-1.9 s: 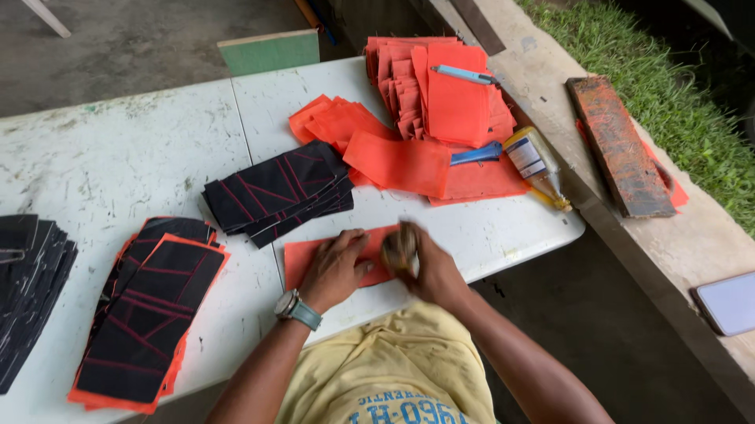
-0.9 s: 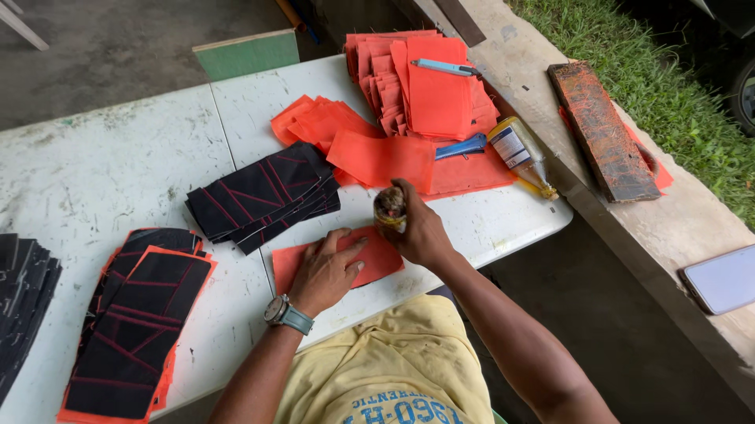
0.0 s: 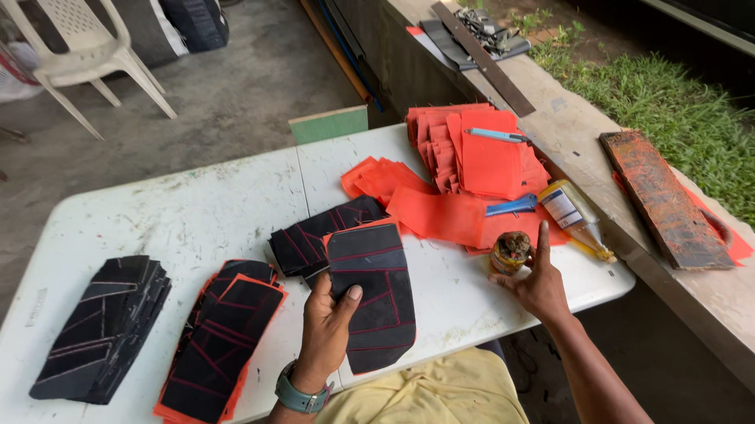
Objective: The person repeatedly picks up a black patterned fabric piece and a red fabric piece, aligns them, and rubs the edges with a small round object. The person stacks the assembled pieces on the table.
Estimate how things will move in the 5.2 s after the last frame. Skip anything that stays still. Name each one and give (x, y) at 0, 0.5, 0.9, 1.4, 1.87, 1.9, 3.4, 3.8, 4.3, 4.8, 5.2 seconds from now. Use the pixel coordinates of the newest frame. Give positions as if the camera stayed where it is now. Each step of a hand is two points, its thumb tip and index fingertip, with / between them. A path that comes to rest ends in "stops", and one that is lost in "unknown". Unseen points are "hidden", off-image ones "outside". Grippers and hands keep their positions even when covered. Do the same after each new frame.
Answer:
black patterned fabric piece with red backing: (370, 294) (350, 298) (361, 285) (251, 317) (220, 319) stops
black patterned fabric piece: (319, 230) (319, 230) (319, 230) (319, 230) (319, 230) (319, 230) (402, 283) (427, 312) (405, 306) stops
red fabric piece: (436, 217) (436, 217) (436, 217) (436, 217) (436, 217) (436, 217) (436, 217) (444, 219) (444, 213) (401, 264) (377, 279)
left hand: (358, 289)/(358, 268) (342, 292)/(344, 281) (326, 317)/(315, 299) (228, 335)/(227, 287) (260, 332)/(200, 288) (257, 330)/(197, 290) (384, 298)/(377, 272) (408, 327)/(409, 305) (447, 273)/(464, 273) (361, 299)/(366, 297) (346, 330)/(342, 304)
right hand: (491, 281)/(550, 224) (515, 254)/(548, 225) (392, 269)/(390, 254) (356, 349)/(355, 323) (373, 346)/(368, 323) (375, 347)/(370, 324) (412, 299)/(430, 260) (432, 265)/(445, 250) (464, 227)/(488, 207) (457, 236)/(460, 215) (436, 293)/(434, 276)

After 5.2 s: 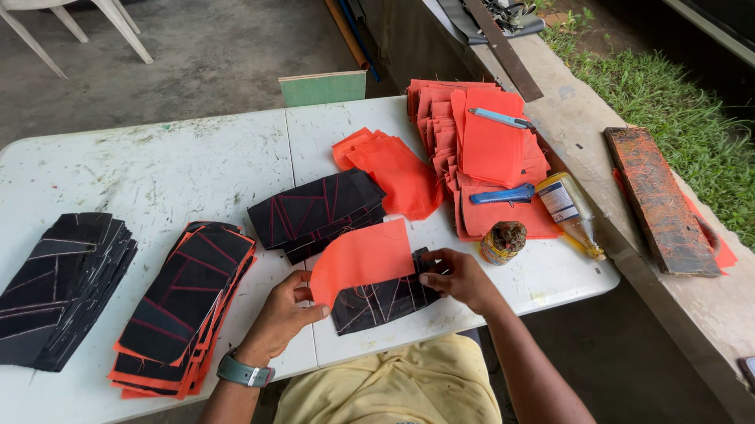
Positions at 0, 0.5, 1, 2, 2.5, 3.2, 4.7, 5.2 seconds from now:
red fabric piece: (363, 259) (359, 227) (363, 212) (383, 243) (384, 283) (388, 286) (387, 289) (393, 293)
left hand: (326, 309)/(325, 282) (349, 245)/(349, 220) (345, 254)/(350, 224) (332, 286)/(327, 275) (346, 315)/(326, 295) (348, 324)/(320, 288) (342, 357)/(358, 319) (314, 357)/(332, 331)
right hand: (423, 278)/(422, 261) (434, 238)/(416, 241) (435, 234)/(425, 219) (446, 252)/(451, 248) (444, 285)/(451, 267) (447, 296)/(457, 265) (472, 332)/(439, 294) (472, 353)/(451, 298)

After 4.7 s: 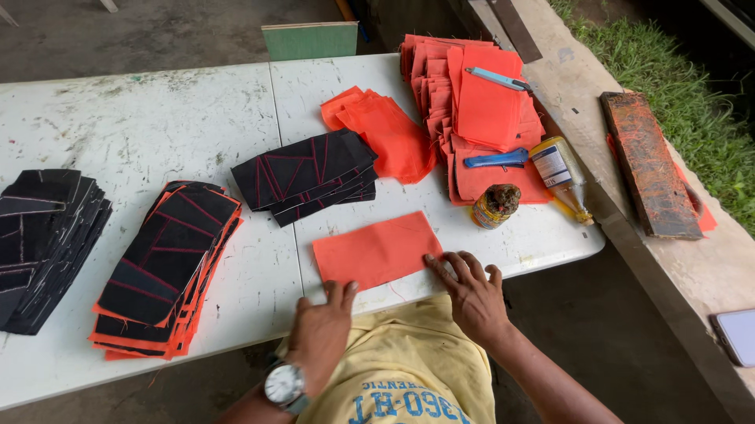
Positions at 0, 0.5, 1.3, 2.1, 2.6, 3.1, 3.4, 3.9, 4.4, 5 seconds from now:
red fabric piece: (377, 251) (383, 255) (392, 260) (383, 261) (384, 259) (387, 258) (389, 258) (378, 255) (379, 255) (376, 249)
left hand: (332, 317)/(348, 280) (304, 318)/(322, 293) (391, 246)/(391, 232) (363, 236)/(353, 216) (364, 233)/(353, 211) (330, 234)/(321, 210) (333, 234)/(321, 211) (337, 219)/(334, 218) (408, 260)/(418, 248) (423, 280)/(431, 248)
right hand: (461, 292)/(430, 256) (461, 313)/(442, 260) (421, 252)/(417, 190) (404, 238)/(401, 209) (402, 227)/(400, 197) (380, 267)/(365, 243) (368, 269)/(356, 242) (420, 219)/(428, 191) (425, 219)/(431, 202) (432, 217)/(437, 203)

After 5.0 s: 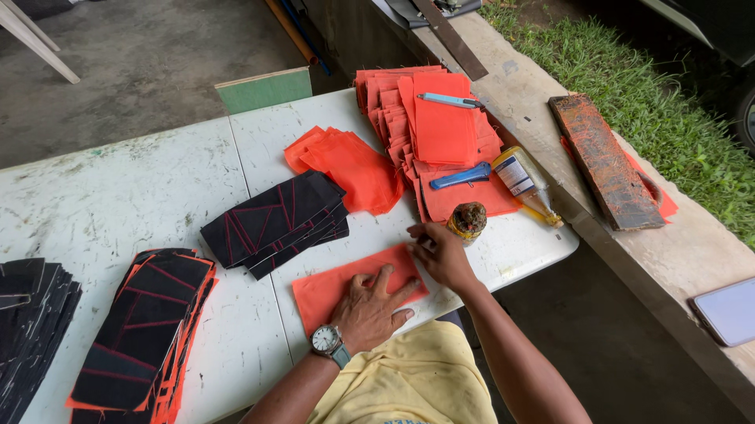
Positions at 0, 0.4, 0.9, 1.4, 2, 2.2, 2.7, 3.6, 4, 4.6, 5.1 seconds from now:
small round jar with yellow label: (467, 223) (467, 223) (467, 223) (467, 223) (458, 234) (421, 253) (404, 267) (445, 248) (418, 279) (415, 242) (420, 244)
left hand: (410, 313)/(414, 278) (407, 318)/(407, 290) (352, 304)/(342, 274) (359, 323)/(335, 272) (322, 312)/(336, 286) (321, 314)/(338, 285) (322, 314)/(338, 283) (312, 307)/(340, 287) (382, 299)/(383, 275) (381, 290)/(384, 266) (379, 295)/(389, 274)
right hand: (410, 247)/(413, 232) (409, 239)/(400, 234) (369, 296)/(355, 267) (380, 282)/(387, 242) (442, 249)/(471, 211) (413, 272)/(432, 231) (406, 267)/(414, 239) (436, 266)/(455, 225) (415, 287)/(431, 236) (403, 256)/(424, 209) (412, 259)/(431, 215)

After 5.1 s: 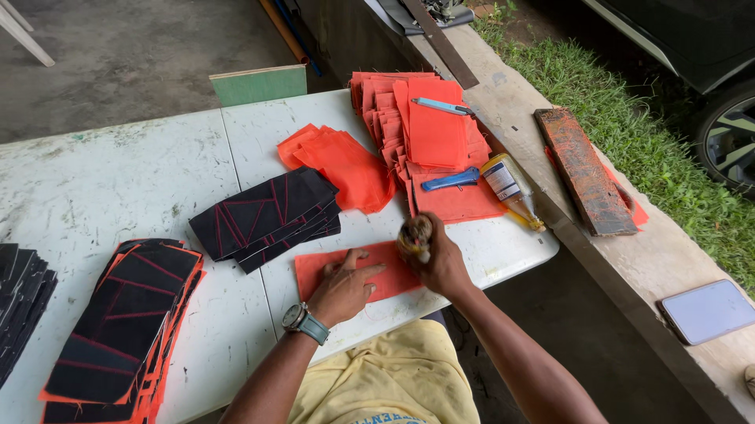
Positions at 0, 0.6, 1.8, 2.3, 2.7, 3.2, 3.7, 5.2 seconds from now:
small round jar with yellow label: (414, 239) (454, 293) (393, 213) (396, 275) (389, 271) (412, 276) (397, 218) (403, 264)
red fabric piece: (357, 273) (379, 292) (370, 274) (368, 272) (369, 272) (350, 268) (353, 275) (346, 273)
left hand: (370, 290)/(380, 270) (362, 302)/(372, 275) (359, 313)/(356, 246) (358, 311)/(357, 243) (356, 316)/(359, 249) (366, 290)/(356, 254) (371, 295)/(366, 265) (370, 294)/(364, 263)
right hand: (405, 255)/(424, 213) (443, 318)/(464, 256) (381, 228)/(402, 188) (386, 290)/(402, 248) (384, 287)/(398, 244) (406, 302)/(426, 240) (388, 240)/(400, 202) (397, 282)/(409, 236)

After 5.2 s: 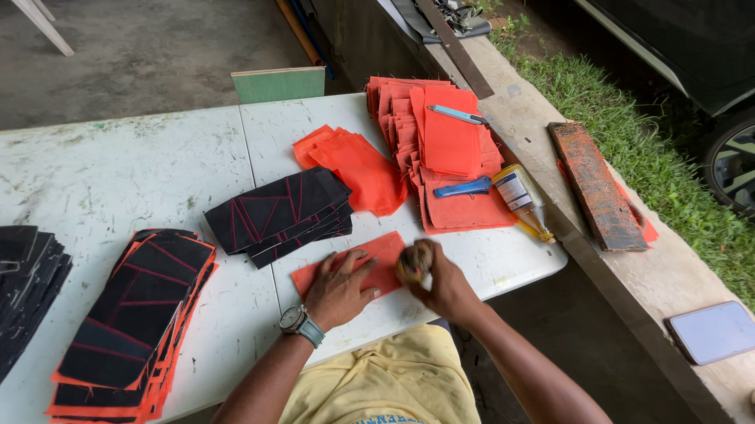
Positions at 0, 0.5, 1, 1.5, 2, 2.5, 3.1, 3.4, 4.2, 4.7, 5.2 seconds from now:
small round jar with yellow label: (414, 265) (336, 255) (459, 230) (483, 240) stops
black patterned fabric piece: hidden hidden hidden (342, 306) (340, 256) (136, 329) stops
red fabric piece: (354, 272) (362, 281) (352, 294) (337, 298) (319, 179) (192, 251) stops
black patterned fabric piece: (277, 208) (277, 208) (277, 208) (277, 208) (277, 208) (277, 208) (294, 209) (289, 224) (359, 271) (360, 290) (360, 290)
red fabric piece: (359, 171) (359, 171) (359, 171) (359, 171) (359, 171) (359, 171) (359, 171) (359, 171) (359, 171) (362, 163) (389, 119)
left hand: (378, 294)/(373, 263) (393, 319)/(392, 303) (377, 357)/(387, 308) (312, 311)/(323, 301) (295, 285)/(296, 249) (125, 314)/(106, 281) (246, 213)/(240, 203) (244, 223)/(244, 217) (396, 291)/(384, 253) (367, 255)/(356, 231) (383, 217)/(368, 193)
right hand: (406, 283)/(421, 238) (327, 275)/(335, 236) (443, 245)/(463, 206) (473, 258)/(513, 208) (363, 273)/(365, 229) (361, 306)/(359, 273) (309, 287)/(317, 238) (309, 286)/(319, 242) (382, 215)/(385, 194) (383, 183)/(383, 179) (428, 132)/(425, 132)

